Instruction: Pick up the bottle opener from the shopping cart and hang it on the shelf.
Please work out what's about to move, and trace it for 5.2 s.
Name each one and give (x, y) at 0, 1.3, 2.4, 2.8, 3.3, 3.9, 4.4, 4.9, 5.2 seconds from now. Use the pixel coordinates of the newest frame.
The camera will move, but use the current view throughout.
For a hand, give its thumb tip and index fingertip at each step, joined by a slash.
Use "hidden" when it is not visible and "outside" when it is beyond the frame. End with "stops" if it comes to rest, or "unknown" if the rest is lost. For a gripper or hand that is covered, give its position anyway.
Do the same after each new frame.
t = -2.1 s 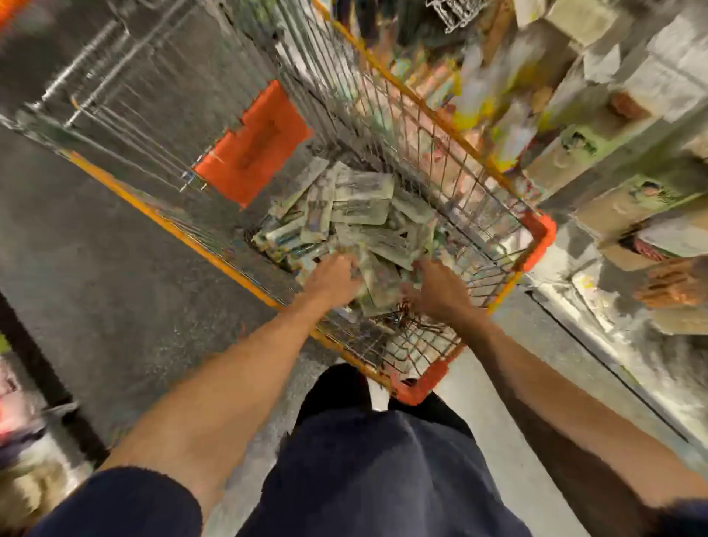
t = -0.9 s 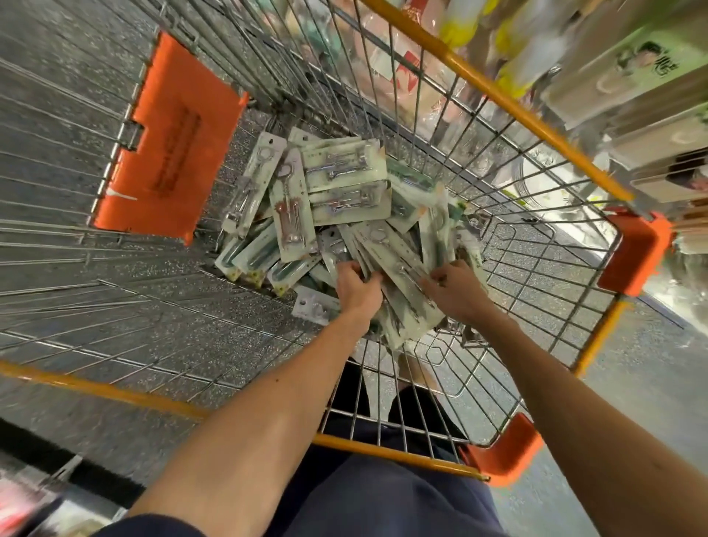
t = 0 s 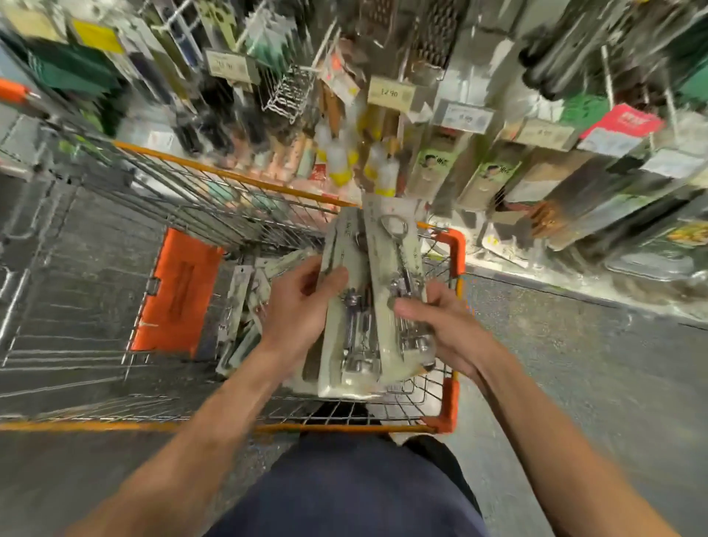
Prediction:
packaged silver winged corkscrew: (352, 316) outside hidden hidden hidden hidden hidden hidden hidden

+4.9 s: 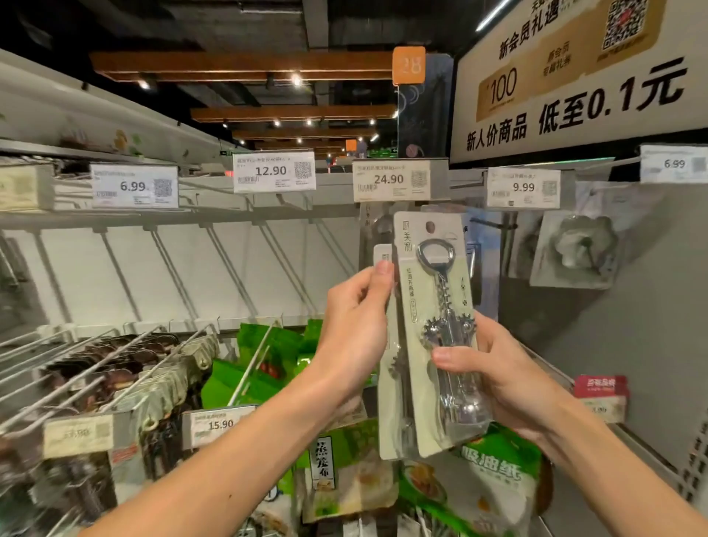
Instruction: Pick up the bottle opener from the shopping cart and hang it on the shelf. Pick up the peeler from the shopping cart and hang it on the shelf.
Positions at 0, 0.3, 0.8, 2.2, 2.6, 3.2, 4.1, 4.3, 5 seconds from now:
packaged silver winged corkscrew: (445, 332) (469, 317) (453, 315) (396, 265) hidden hidden hidden hidden hidden
packaged silver winged corkscrew: (394, 354) (369, 352) (319, 313) (313, 292) (376, 292) (394, 278) (385, 267) (381, 269) hidden
24.90 price tag holder: (399, 180) (399, 180) (399, 180) (403, 139) (401, 140) (402, 140) (402, 180) (402, 180) hidden
left hand: (386, 263)/(421, 271) (342, 266)/(375, 279) (361, 211)/(371, 187) (356, 205)/(355, 128) (366, 186)/(360, 130) (404, 213)/(357, 122) (366, 269)/(368, 236) (329, 273)/(329, 273) unknown
right hand: (430, 368)/(412, 315) (449, 349)/(444, 308) (447, 301)/(436, 293) (387, 266)/(398, 267) (357, 314)/(418, 236) (382, 283)/(434, 210) (392, 278)/(415, 242) (388, 286)/(396, 281) outside

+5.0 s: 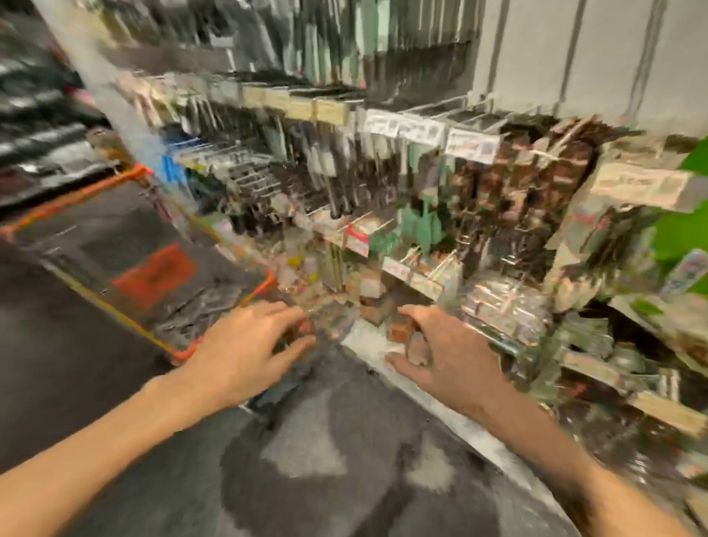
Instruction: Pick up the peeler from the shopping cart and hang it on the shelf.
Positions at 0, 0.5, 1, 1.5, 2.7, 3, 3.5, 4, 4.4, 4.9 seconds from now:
packaged green-handled bottle opener: hidden hidden hidden hidden (187, 347) (176, 321) (148, 287) (129, 300) (191, 314) (447, 264)
packaged green-handled bottle opener: hidden hidden hidden (208, 322) (198, 319) (188, 291) (152, 259) (107, 288) (144, 324) (525, 292)
packaged green curved-head peeler: hidden hidden hidden (229, 314) (219, 315) (201, 294) (170, 263) (112, 297) (129, 350) (631, 346)
left hand: (319, 338)/(301, 339) (174, 353)/(169, 361) (171, 311)/(170, 314) (203, 321)/(190, 325) (198, 314)/(191, 330) (183, 289)/(184, 303) (140, 259)/(157, 265) (71, 297)/(123, 284) (139, 309)/(173, 300) (479, 188)/(529, 209)
right hand: (384, 351)/(396, 317) (214, 345)/(223, 331) (197, 313)/(203, 311) (223, 318)/(230, 315) (207, 313)/(220, 319) (196, 290)/(200, 298) (152, 263)/(168, 264) (63, 294)/(138, 289) (54, 332)/(203, 325) (503, 307)/(595, 308)

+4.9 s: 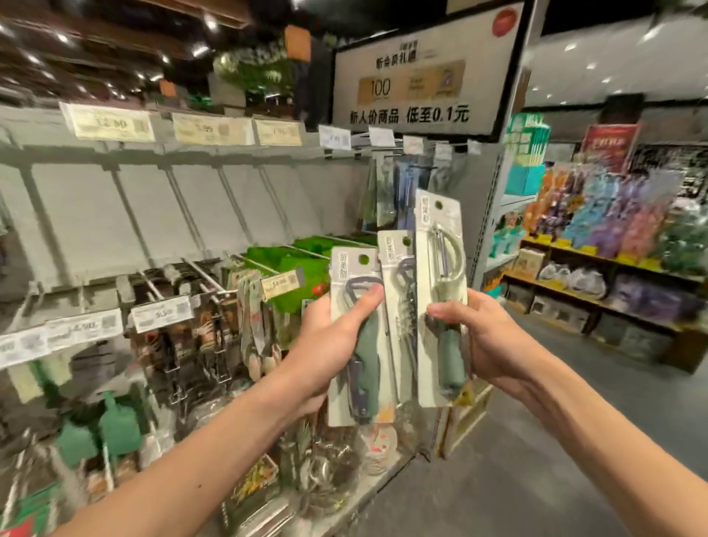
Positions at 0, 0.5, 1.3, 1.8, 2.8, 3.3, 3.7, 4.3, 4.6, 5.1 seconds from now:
packaged green-handled bottle opener: (360, 338) (405, 243) (394, 215) (376, 200) (369, 173) (373, 182) hidden hidden hidden hidden
packaged green-handled bottle opener: (400, 316) (435, 234) (418, 206) (407, 195) (389, 187) (384, 198) (383, 191) (362, 183) (366, 178) (355, 185)
packaged green curved-head peeler: (442, 299) (468, 221) (442, 194) (430, 184) (411, 175) (407, 184) (405, 177) (406, 168) stops
12.90 price tag holder: (382, 137) (382, 137) (382, 137) (382, 137) (382, 118) (393, 120) stops
left hand: (385, 286)/(386, 286) (420, 213)/(422, 215) (391, 176)/(395, 180) (370, 166)/(371, 146) (361, 160)/(372, 120) (374, 144)/(378, 113) (384, 163)/(372, 140) (367, 162)/(371, 160) (376, 155)/(375, 152) (364, 163)/(360, 164)
right hand: (421, 317)/(412, 304) (455, 232)/(455, 222) (437, 198)/(431, 195) (427, 188)/(416, 187) (408, 182)/(401, 174) (404, 192)/(397, 184) (401, 181)/(391, 177) (401, 175)/(397, 171) (405, 175)/(398, 172) (399, 176)/(395, 174)

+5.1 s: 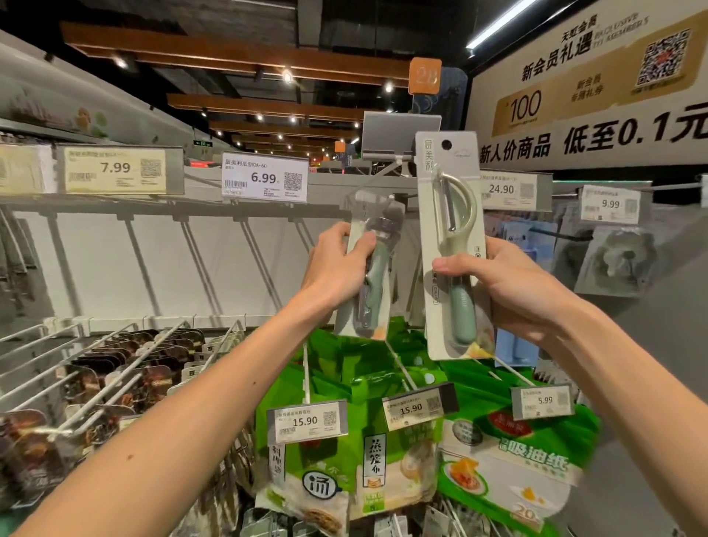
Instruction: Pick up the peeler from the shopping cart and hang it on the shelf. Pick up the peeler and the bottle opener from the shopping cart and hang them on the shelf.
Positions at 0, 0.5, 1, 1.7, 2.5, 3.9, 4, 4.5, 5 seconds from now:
packaged green curved-head peeler: (455, 246) (452, 247) (349, 343) (300, 294) (300, 273) hidden hidden hidden hidden
6.99 price tag holder: (264, 177) (264, 177) (264, 177) (270, 133) (274, 188) stops
left hand: (371, 228)/(372, 229) (364, 234)/(346, 228) (278, 223)/(275, 216) (275, 201)/(241, 118) (274, 267)/(274, 232) unknown
right hand: (432, 264)/(428, 257) (435, 257)/(426, 252) (335, 331)/(345, 309) (279, 269)/(290, 246) (283, 272)/(304, 235) unknown

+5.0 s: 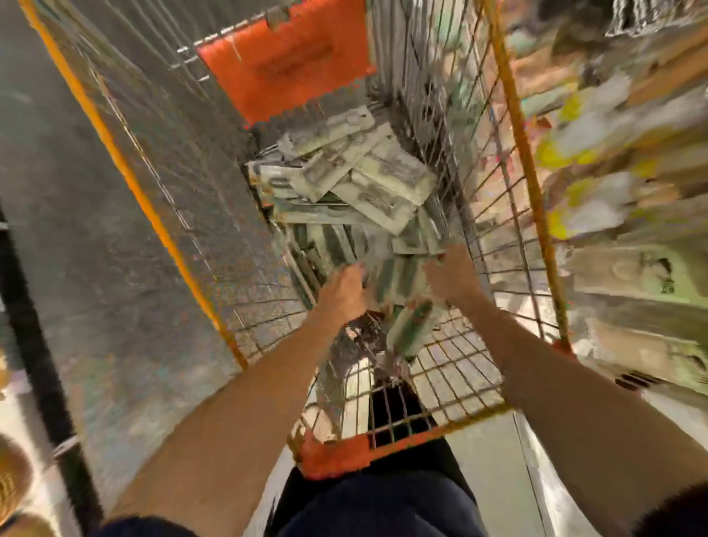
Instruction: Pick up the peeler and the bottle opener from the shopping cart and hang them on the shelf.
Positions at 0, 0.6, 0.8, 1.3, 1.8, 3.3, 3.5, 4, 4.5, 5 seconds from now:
packaged green wide-head peeler: hidden (333, 245) (333, 245) (334, 256) (271, 303) hidden hidden hidden hidden hidden
packaged green straight peeler: hidden (376, 277) (364, 272) (354, 280) (296, 361) hidden hidden hidden hidden hidden
packaged green-handled bottle opener: hidden (431, 231) (423, 237) (424, 260) (376, 342) hidden hidden hidden hidden hidden
left hand: (377, 283)/(370, 269) (397, 273)/(370, 262) (377, 279)/(365, 272) (373, 287)/(357, 279) (307, 394)/(288, 339) unknown
right hand: (423, 264)/(432, 257) (424, 244)/(450, 235) (417, 250)/(429, 254) (402, 297)/(407, 287) (330, 395)/(338, 384) unknown

